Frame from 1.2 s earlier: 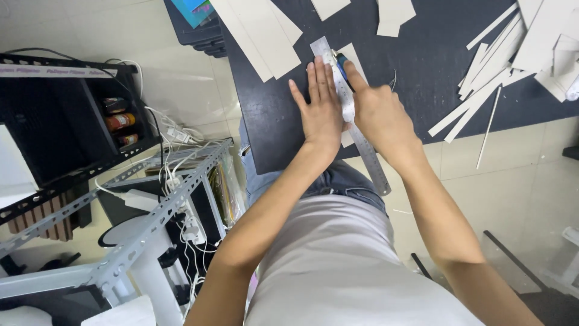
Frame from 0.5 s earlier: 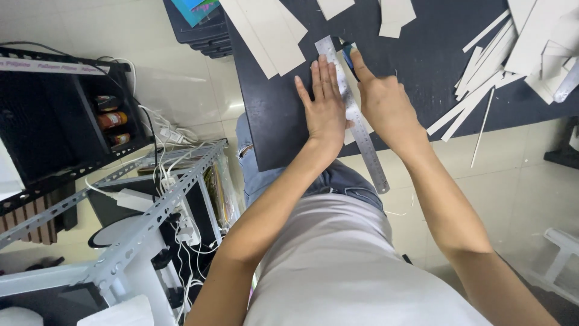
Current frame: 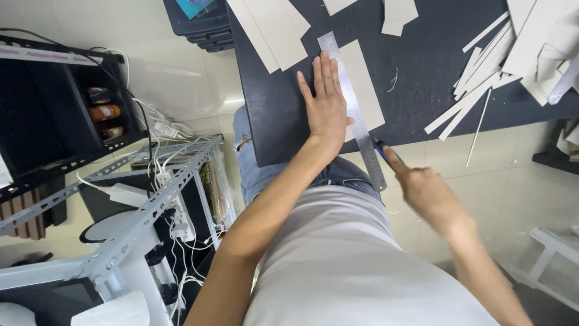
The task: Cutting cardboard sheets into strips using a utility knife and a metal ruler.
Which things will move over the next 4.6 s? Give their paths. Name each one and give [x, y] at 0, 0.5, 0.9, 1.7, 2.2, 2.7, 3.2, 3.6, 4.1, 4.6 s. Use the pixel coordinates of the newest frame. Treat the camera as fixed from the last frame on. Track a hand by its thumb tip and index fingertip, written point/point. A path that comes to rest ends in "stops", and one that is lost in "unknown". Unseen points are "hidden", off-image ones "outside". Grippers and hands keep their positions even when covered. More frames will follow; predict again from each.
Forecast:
blue and black utility knife: [384, 151] [347, 62] [382, 155] [364, 95] [404, 107] [377, 51] outside [399, 125] [510, 101] [472, 44]
flat metal ruler: [353, 113] [353, 113] [353, 113] [353, 113] [353, 113] [344, 96] [365, 105] [359, 90] [520, 25] [523, 24]
cardboard strip: [364, 83] [364, 83] [364, 83] [364, 83] [364, 83] [375, 46] outside outside stops
cardboard strip: [349, 133] [349, 133] [349, 133] [349, 133] [349, 133] [355, 111] [304, 33] [294, 21] outside hidden
stack of cardboard strips: [270, 30] [270, 30] [270, 30] [270, 30] [270, 30] [270, 30] [270, 30] [275, 11] [259, 21] [252, 46]
cardboard strip: [338, 5] [338, 5] [338, 5] [338, 5] [338, 5] [338, 5] [338, 5] [338, 5] [338, 5] outside
left hand: [351, 120]/[333, 59] [349, 120]/[333, 59] [350, 120]/[334, 60] [350, 122]/[333, 63] [352, 124]/[337, 63] [351, 116]/[332, 54] [284, 3]/outside outside outside [206, 1]/outside
right hand: [419, 178]/[386, 145] [379, 103]/[352, 62] [410, 183]/[387, 148] [377, 131]/[363, 94] [388, 136]/[409, 113] [362, 93]/[384, 73] [417, 35]/[449, 14] [378, 150]/[405, 138] [465, 116]/[487, 113] outside

